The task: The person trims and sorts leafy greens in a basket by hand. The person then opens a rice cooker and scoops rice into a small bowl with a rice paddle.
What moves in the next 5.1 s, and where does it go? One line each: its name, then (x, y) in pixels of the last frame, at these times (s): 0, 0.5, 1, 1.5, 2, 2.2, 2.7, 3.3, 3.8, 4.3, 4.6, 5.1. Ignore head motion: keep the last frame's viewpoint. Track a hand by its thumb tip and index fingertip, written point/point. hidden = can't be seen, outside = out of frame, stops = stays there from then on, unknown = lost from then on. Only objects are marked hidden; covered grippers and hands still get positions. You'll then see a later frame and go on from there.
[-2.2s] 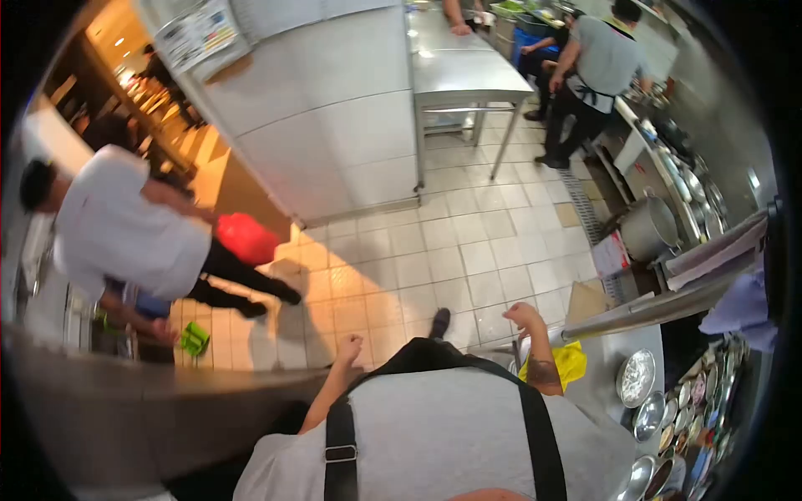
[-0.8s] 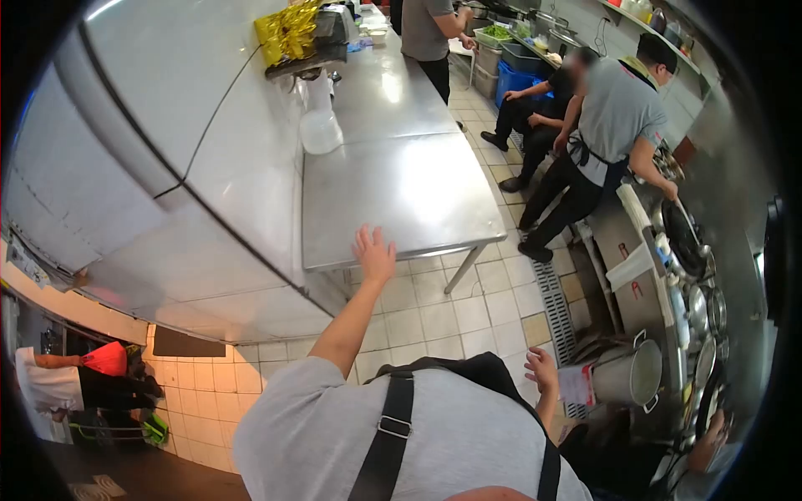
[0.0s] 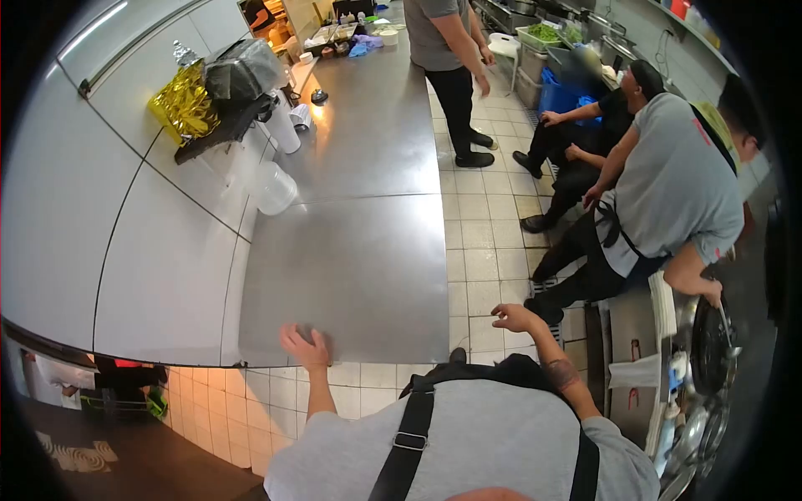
left hand: (312, 331)/(295, 325) (455, 219)/(444, 209) (462, 225)/(458, 221) (465, 171)/(462, 173) (490, 142)/(488, 146) (492, 127)/(490, 131) (523, 64)/(523, 65) (477, 50)/(475, 53) (470, 32)/(468, 34) (491, 27)/(492, 27) (506, 28)/(507, 28) (507, 39)/(507, 39)
right hand: (493, 325)/(494, 313) (515, 288)/(519, 286) (511, 216)/(512, 216) (519, 182)/(520, 183) (528, 138)/(529, 141) (527, 122)/(527, 124) (543, 94)/(544, 96) (538, 65)/(539, 67) (529, 31)/(532, 30) stops

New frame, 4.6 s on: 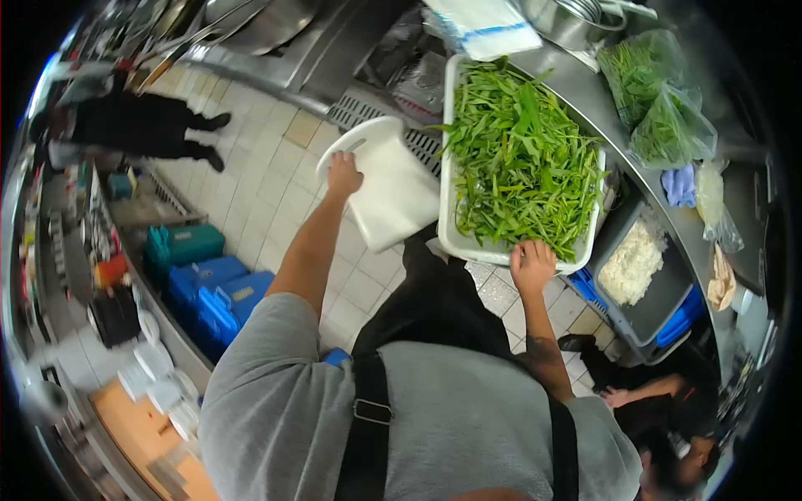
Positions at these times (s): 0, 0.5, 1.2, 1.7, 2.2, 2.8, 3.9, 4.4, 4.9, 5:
white plastic chair: (386, 184) (382, 199) (353, 172) (344, 173) (347, 173) stops
left hand: (357, 173)/(351, 156) (362, 145)/(357, 137) (320, 196)/(314, 195) (336, 179)/(329, 173) (229, 228)/(169, 206) (236, 226)/(191, 232) (486, 144)/(523, 139) (522, 197)/(528, 192) (527, 181)/(529, 180) (527, 180)/(529, 179)
right hand: (520, 247)/(523, 248) (523, 246)/(522, 241) (526, 244)/(530, 243) (533, 217)/(542, 214) (552, 175)/(571, 166) (533, 183)/(547, 170) (561, 221)/(571, 216) (530, 205)/(548, 204) (554, 220)/(577, 212) (550, 205)/(566, 206)

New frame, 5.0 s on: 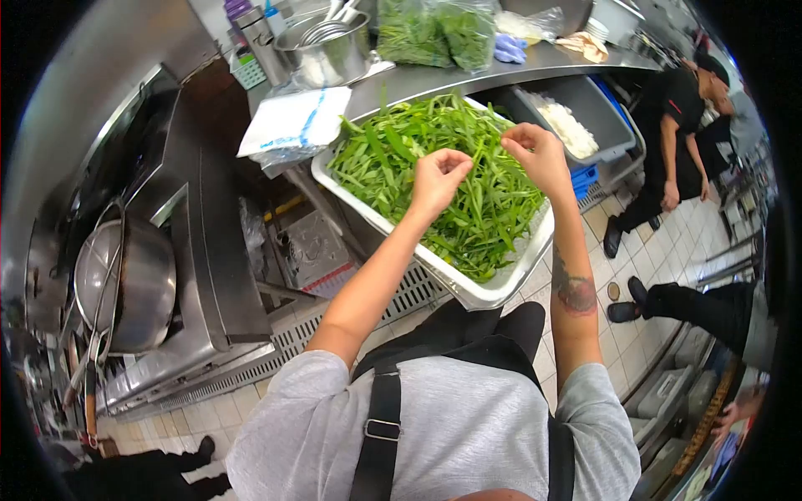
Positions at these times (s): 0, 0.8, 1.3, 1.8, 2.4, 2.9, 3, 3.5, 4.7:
bunch of leafy green stalks: hidden hidden hidden hidden hidden hidden (455, 140) (422, 106) (488, 130)
left hand: (469, 164)/(468, 162) (490, 220)/(483, 207) (482, 197)/(474, 190) (473, 195)/(464, 174) (432, 164)/(434, 150) (452, 150)/(447, 142) (453, 138)/(447, 131) (384, 29)/(382, 30) (465, 85)/(472, 81)
right hand: (503, 148)/(508, 135) (535, 142)/(534, 134) (523, 137)/(516, 147) (532, 150)/(523, 143) (475, 142)/(485, 129) (489, 144)/(499, 136) (489, 148)/(495, 146) (450, 168)/(454, 145) (505, 124)/(496, 121)

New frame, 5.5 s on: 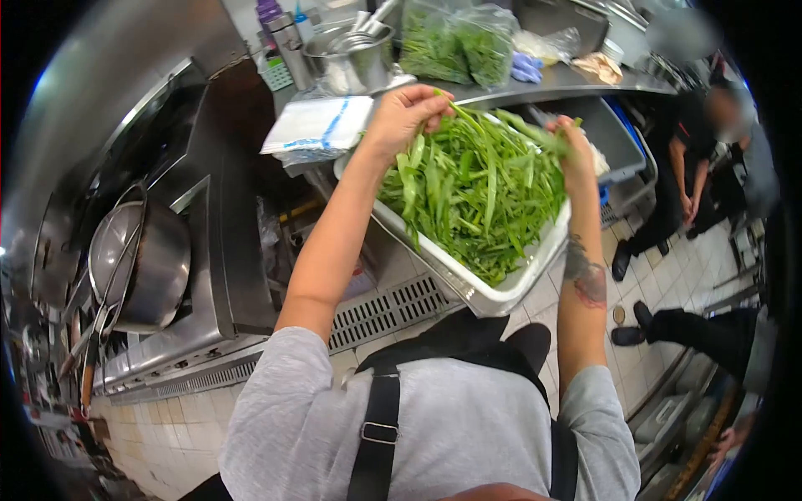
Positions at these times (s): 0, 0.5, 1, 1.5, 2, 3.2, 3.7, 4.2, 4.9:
bunch of leafy green stalks: (495, 140) (446, 141) (470, 149) (498, 149) (513, 161) (532, 163) (555, 164) (542, 178) (474, 192)
long leafy green stalk: hidden hidden hidden hidden hidden hidden hidden (482, 172) (457, 151)
left hand: (445, 98)/(451, 97) (425, 110)/(433, 107) (453, 111)/(458, 106) (479, 120)/(485, 115) (487, 156)/(484, 143) (509, 122)/(496, 115) (519, 123)/(510, 111) (488, 182)/(481, 173) (484, 114)/(475, 111)
right hand: (562, 120)/(552, 118) (451, 119)/(447, 127) (473, 110)/(466, 115) (497, 94)/(493, 103) (512, 97)/(505, 100) (510, 138)/(514, 139) (547, 123)/(541, 131) (539, 150)/(539, 155) (463, 190)/(461, 168)

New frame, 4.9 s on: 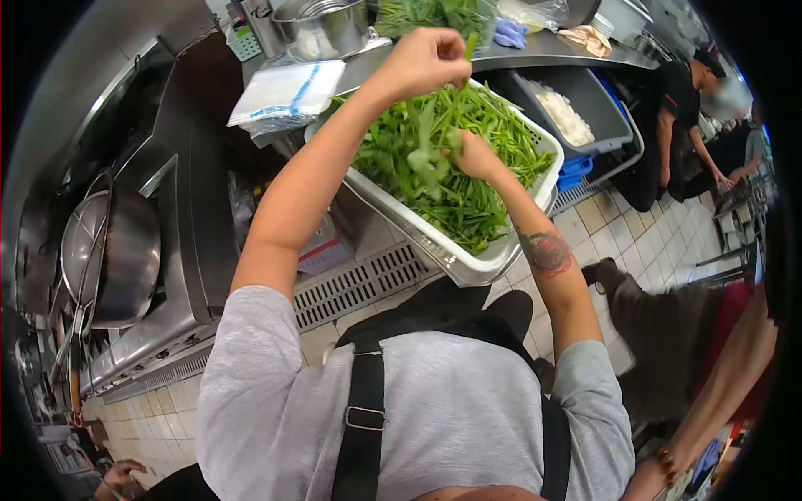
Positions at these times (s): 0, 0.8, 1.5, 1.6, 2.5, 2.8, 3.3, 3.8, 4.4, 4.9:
bunch of leafy green stalks: (454, 157) (477, 129) (512, 136) (536, 136) (542, 135) (540, 137) (559, 151) (555, 179) (504, 185) (462, 119)
long leafy green stalk: (436, 113) (431, 97) (465, 114) (471, 116) (500, 119) (492, 117) (521, 85) hidden hidden hidden
small handful of green stalks: hidden hidden hidden hidden hidden hidden hidden (460, 147) (443, 102) (429, 88)
left hand: (466, 73)/(456, 71) (430, 75)/(419, 62) (433, 90)/(441, 85) (432, 89)/(440, 84) (491, 86)/(495, 85) (500, 92)/(501, 94) (531, 96)/(525, 96) (462, 149)/(459, 138) (439, 48)/(440, 47) (433, 52)/(433, 49)
right hand: (441, 154)/(440, 132) (459, 116)/(460, 110) (504, 120)/(502, 119) (536, 114)/(528, 116) (542, 101)/(533, 105) (530, 100)/(524, 103) (574, 113)/(567, 118) (560, 130)/(549, 132) (487, 149)/(490, 152) (440, 91)/(444, 86)

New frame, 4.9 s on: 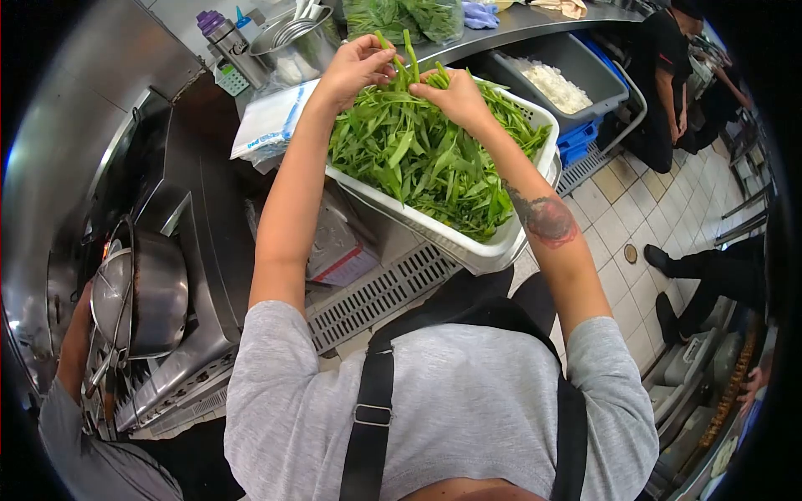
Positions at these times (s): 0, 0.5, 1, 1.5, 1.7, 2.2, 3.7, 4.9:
bunch of leafy green stalks: (441, 110) (481, 119) (533, 77) (443, 41) (434, 21) outside hidden hidden
small handful of green stalks: (401, 88) (413, 77) (398, 7) (416, 57) (413, 41) (448, 33) hidden hidden
left hand: (395, 53)/(395, 50) (406, 14)/(413, 18) outside (408, 18)/(407, 39) (416, 14)/(403, 32) (450, 19)/(443, 37) (497, 112)/(491, 138) (439, 5)/(447, 22)
right hand: (412, 88)/(417, 81) (453, 105)/(463, 106) (507, 48)/(503, 56) (413, 25)/(419, 32) (396, 14)/(400, 21) outside (466, 13)/(467, 18) (475, 31)/(475, 40)

